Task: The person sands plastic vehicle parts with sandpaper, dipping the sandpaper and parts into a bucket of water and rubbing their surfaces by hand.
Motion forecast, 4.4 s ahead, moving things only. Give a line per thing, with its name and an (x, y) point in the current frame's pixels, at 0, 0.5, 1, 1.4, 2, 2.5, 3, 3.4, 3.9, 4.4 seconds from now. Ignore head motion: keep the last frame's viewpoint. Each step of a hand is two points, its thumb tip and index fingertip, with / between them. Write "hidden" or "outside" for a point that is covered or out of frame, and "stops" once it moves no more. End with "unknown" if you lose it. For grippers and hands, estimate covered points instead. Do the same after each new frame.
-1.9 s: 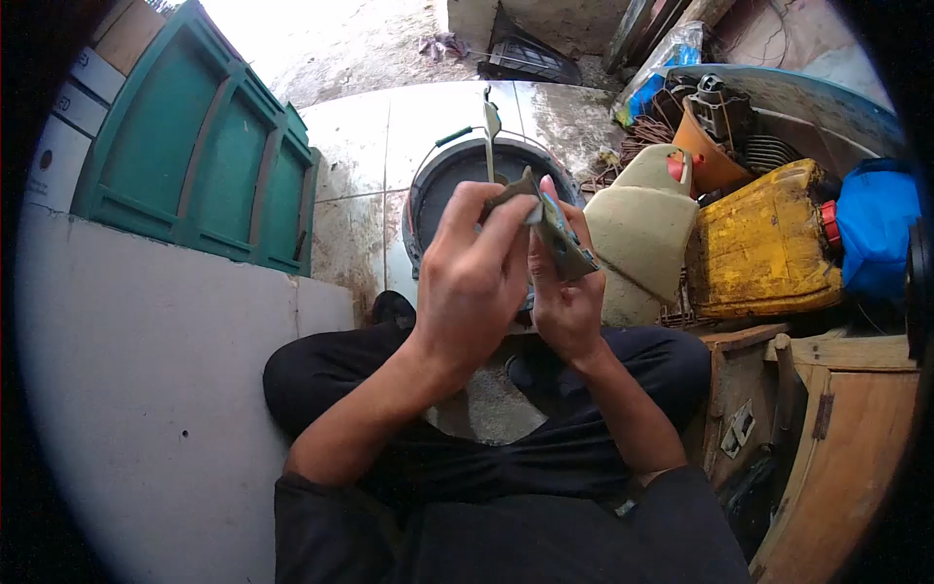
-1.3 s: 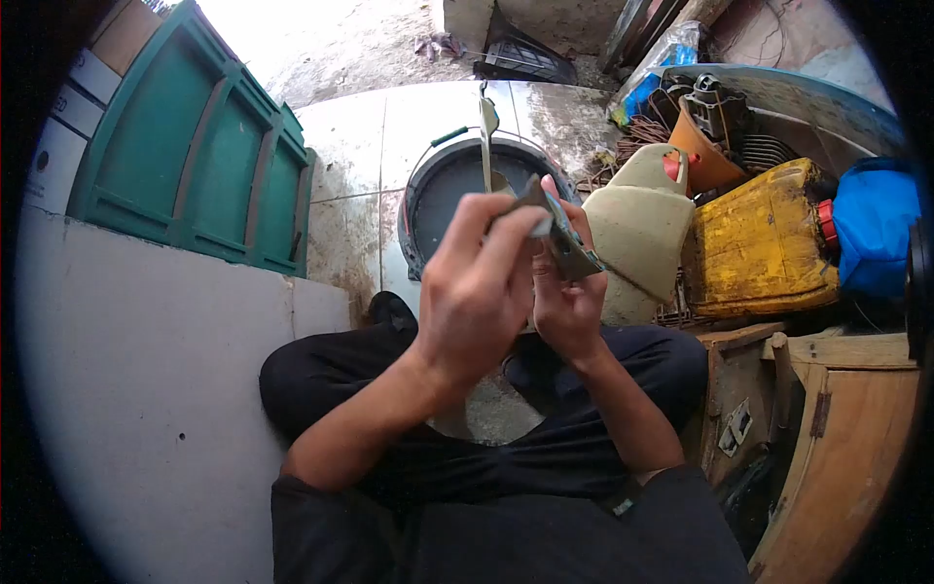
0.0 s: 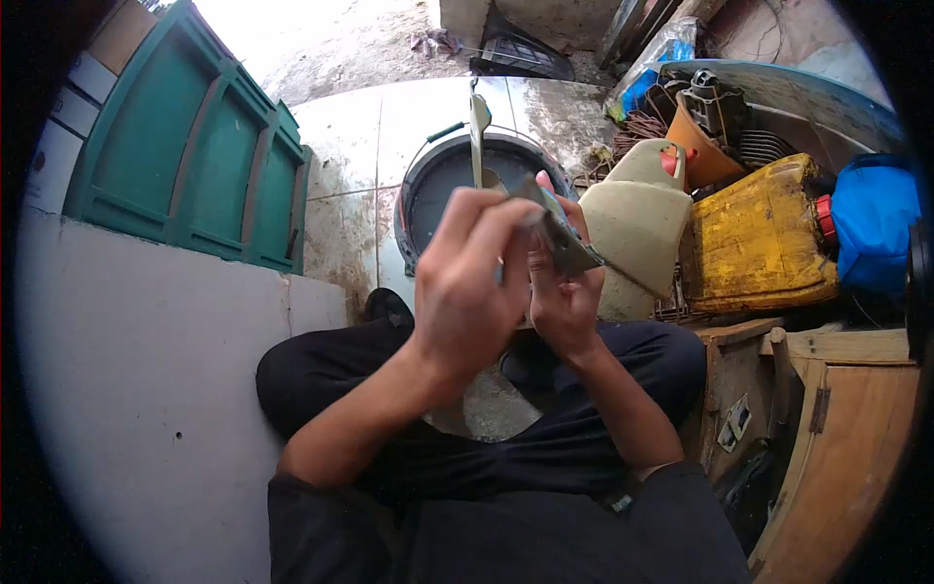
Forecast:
small gray piece of sandpaper: (528, 200) (525, 200) (544, 209) (520, 182) (544, 191) (537, 183) (539, 182) (539, 184) (551, 191) (556, 193)
left hand: (526, 231)/(538, 213) (514, 230)/(526, 209) (531, 234)/(545, 211) (523, 222)/(532, 189) (534, 224)/(545, 194) (534, 224)/(539, 190) (534, 221)/(541, 190) (533, 224)/(541, 191) (535, 223)/(543, 191) (547, 234)/(558, 202)
right hand: (527, 239)/(534, 183) (527, 237)/(536, 179) (527, 246)/(535, 187) (532, 240)/(533, 191) (523, 248)/(523, 198) (521, 248)/(524, 196) (525, 247)/(525, 197) (521, 247)/(522, 199) (525, 242)/(524, 191) (523, 239)/(517, 199)

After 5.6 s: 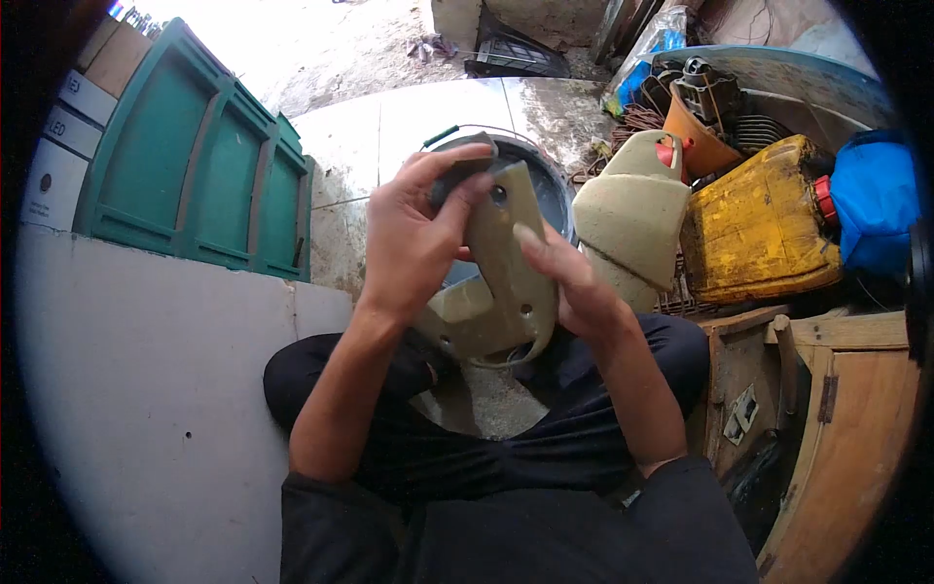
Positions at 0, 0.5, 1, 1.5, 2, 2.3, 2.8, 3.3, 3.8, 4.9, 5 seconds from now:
olive-green U-shaped plastic vehicle cover: (511, 285) (534, 276) (536, 289) (531, 292) (535, 252) (543, 259) (540, 266) (534, 264) (550, 287) stops
small gray piece of sandpaper: (470, 161) (516, 146) (531, 211) (538, 227) (525, 215) (544, 229) (542, 228) (524, 205) (504, 171) (530, 217) (520, 187)
left hand: (492, 184)/(496, 156) (496, 184)/(533, 153) (508, 232)/(544, 209) (511, 245)/(539, 220) (501, 231)/(537, 215) (517, 250)/(554, 238) (514, 238)/(548, 228) (499, 214)/(530, 195) (482, 200)/(518, 171) (504, 243)/(538, 218) (491, 216)/(529, 189)
right hand: (538, 206)/(483, 199) (516, 246)/(490, 244) (508, 266)/(492, 262) (510, 269)/(492, 256) (519, 256)/(504, 238) (523, 259)/(501, 226) (513, 267)/(504, 267) (508, 275)/(499, 272) (584, 188)/(503, 279) (585, 190)/(501, 274) (595, 188)/(505, 260)

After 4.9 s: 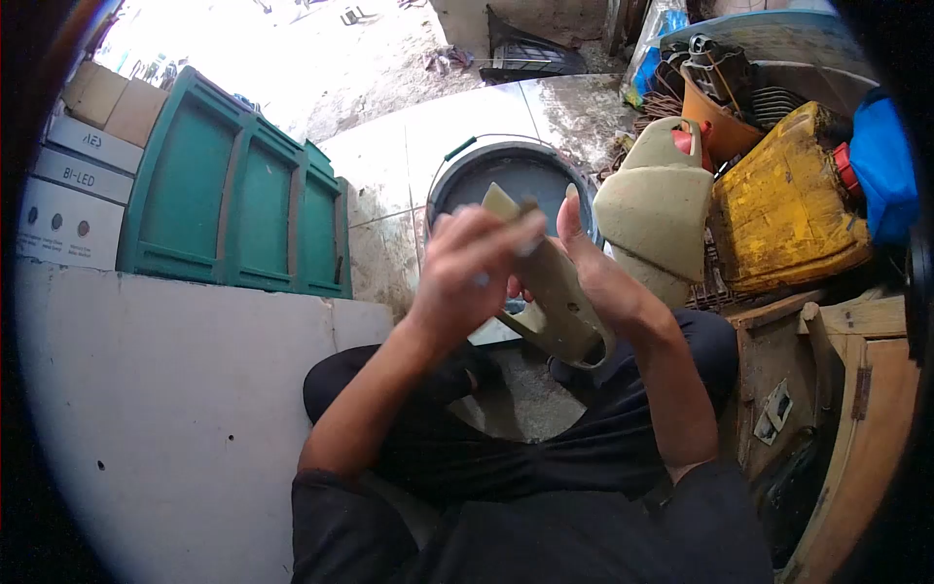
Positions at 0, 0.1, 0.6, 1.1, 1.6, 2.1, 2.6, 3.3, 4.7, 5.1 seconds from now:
olive-green U-shaped plastic vehicle cover: (552, 289) (549, 285) (551, 281) (551, 280) (537, 255) (553, 302) (533, 315) (547, 276) (529, 264) (527, 247)
small gray piece of sandpaper: (527, 223) (513, 196) (490, 176) (486, 175) (482, 178) (559, 254) (484, 205) (483, 174) (480, 166) (495, 207)
left hand: (505, 251)/(533, 225) (491, 226)/(521, 197) (488, 225)/(510, 182) (488, 218)/(498, 166) (472, 190)/(479, 164) (538, 264)/(568, 245) (481, 202)/(489, 201) (477, 215)/(494, 170) (502, 214)/(491, 175) (499, 223)/(493, 194)
right hand: (573, 192)/(505, 281) (584, 188)/(508, 268) (578, 196)/(508, 273) (576, 199)/(508, 263) (514, 251)/(520, 283) (520, 272)/(510, 254) (542, 288)/(485, 289) (577, 249)/(517, 242) (542, 275)/(503, 223) (518, 285)/(506, 193)

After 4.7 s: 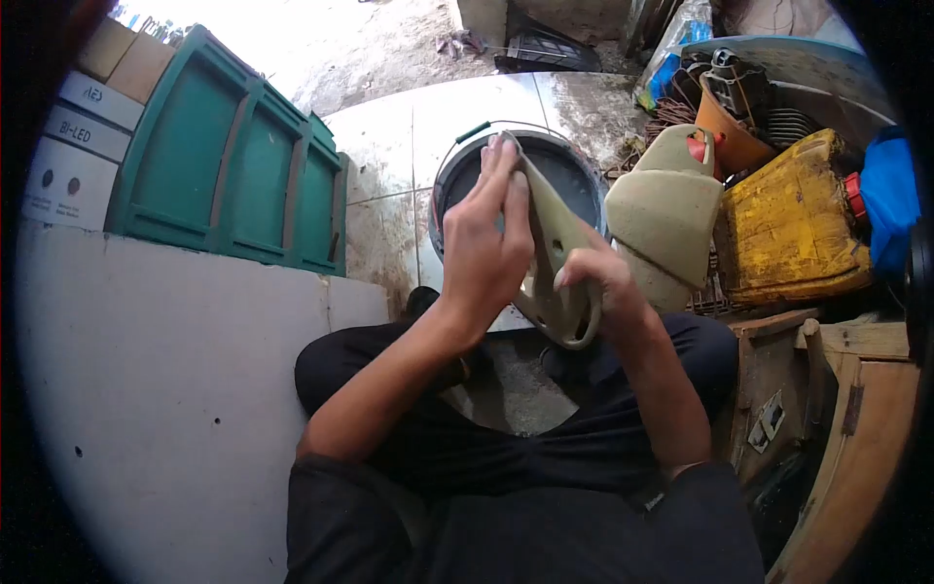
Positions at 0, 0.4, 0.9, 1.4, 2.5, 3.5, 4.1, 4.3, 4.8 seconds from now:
olive-green U-shaped plastic vehicle cover: (552, 253) (548, 235) (521, 235) (523, 230) (565, 185) (560, 262) (562, 259) (572, 247) (584, 203)
small gray piece of sandpaper: (509, 147) (521, 191) (504, 181) (497, 176) (594, 226) (519, 150) (546, 165) (513, 152) (601, 251)
left hand: (528, 199)/(518, 158) (526, 207)/(519, 177) (499, 193)/(520, 203) (499, 182)/(522, 195) (563, 257)/(593, 211) (516, 202)/(531, 149) (528, 214)/(550, 163) (513, 199)/(527, 151) (567, 268)/(606, 229)
right hand: (566, 265)/(525, 208) (536, 273)/(529, 179) (514, 276)/(522, 173) (514, 274)/(523, 169) (625, 231)/(566, 191) (594, 248)/(533, 217) (605, 244)/(542, 215) (620, 233)/(555, 197) (639, 221)/(564, 178)

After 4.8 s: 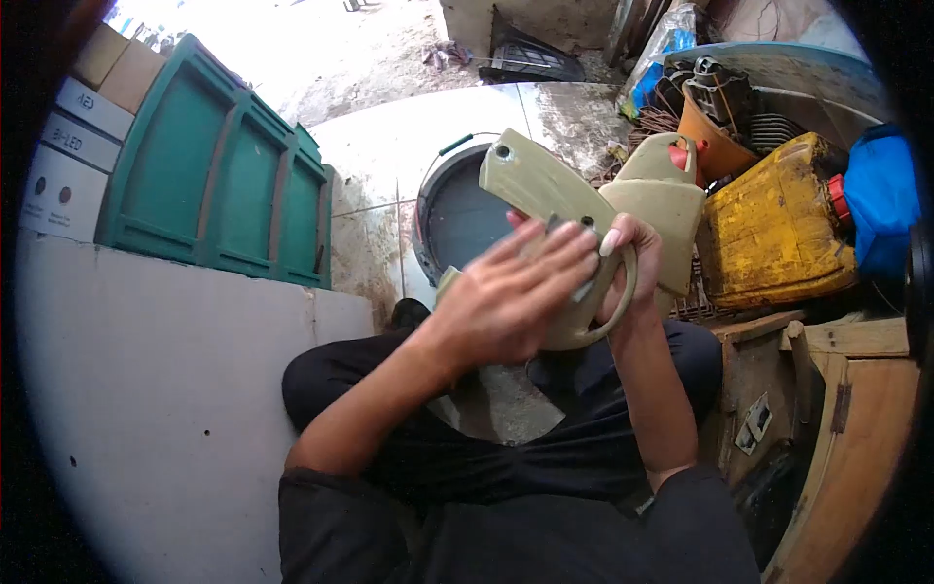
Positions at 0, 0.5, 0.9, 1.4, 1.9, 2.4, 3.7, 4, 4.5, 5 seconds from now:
olive-green U-shaped plastic vehicle cover: (563, 216) (581, 228) (596, 234) (591, 232) (571, 243) (584, 206) (564, 212) (570, 206) (584, 201) (583, 207)
small gray piece of sandpaper: (579, 263) (591, 282) (570, 247) (563, 218) (537, 217) (447, 158) (522, 193) (558, 252) (490, 214) (463, 232)
left hand: (546, 280)/(584, 242) (555, 312)/(592, 280) (556, 287)/(584, 249) (548, 267)/(561, 221) (532, 263)/(531, 215) (449, 189)/(450, 159) (518, 230)/(526, 191) (541, 264)/(556, 223) (480, 200)/(494, 202) (465, 228)/(449, 222)
right hand: (618, 232)/(543, 191) (636, 213)/(547, 162) (648, 212)/(579, 154) (642, 225)/(577, 149) (620, 236)/(564, 174) (669, 163)/(601, 133) (629, 194)/(581, 147) (631, 187)/(587, 145) (619, 174)/(610, 158) (618, 175)/(611, 161)

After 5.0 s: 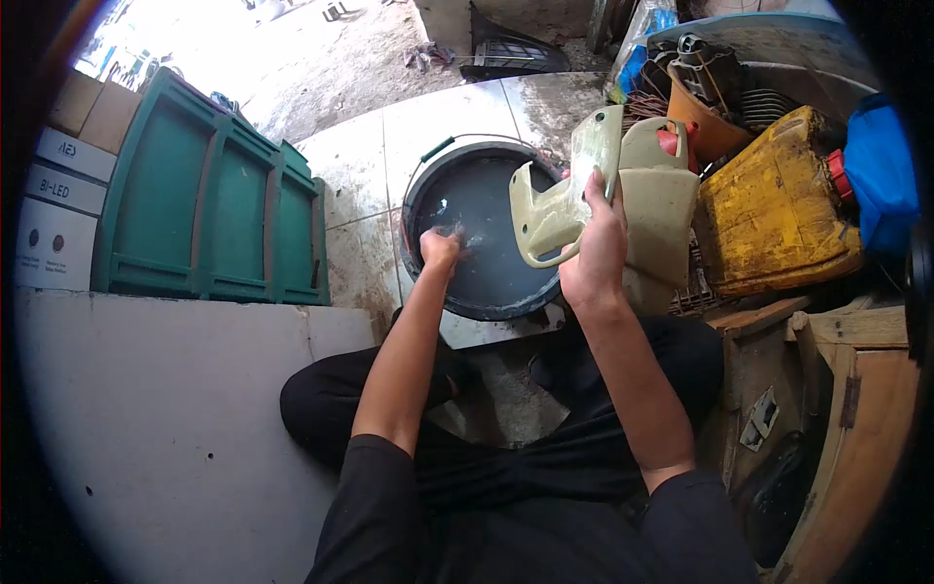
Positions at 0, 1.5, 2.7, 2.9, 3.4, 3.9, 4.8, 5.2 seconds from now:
small gray piece of sandpaper: (454, 237) (521, 195) (510, 202) (482, 187) (496, 197) (491, 195) (536, 216) (551, 231)
left hand: (455, 233)/(439, 227) (494, 249)/(521, 194) (518, 290)/(509, 202) (507, 278)/(483, 189) (515, 276)/(494, 194) (509, 279)/(496, 192) (531, 291)/(546, 211) (536, 308)/(569, 242)
right hand: (597, 170)/(591, 154) (616, 163)/(565, 160) (619, 199)/(576, 142) (624, 205)/(588, 144) (625, 205)/(596, 142) (617, 210)/(590, 147) (623, 181)/(565, 154) (631, 167)/(554, 154)

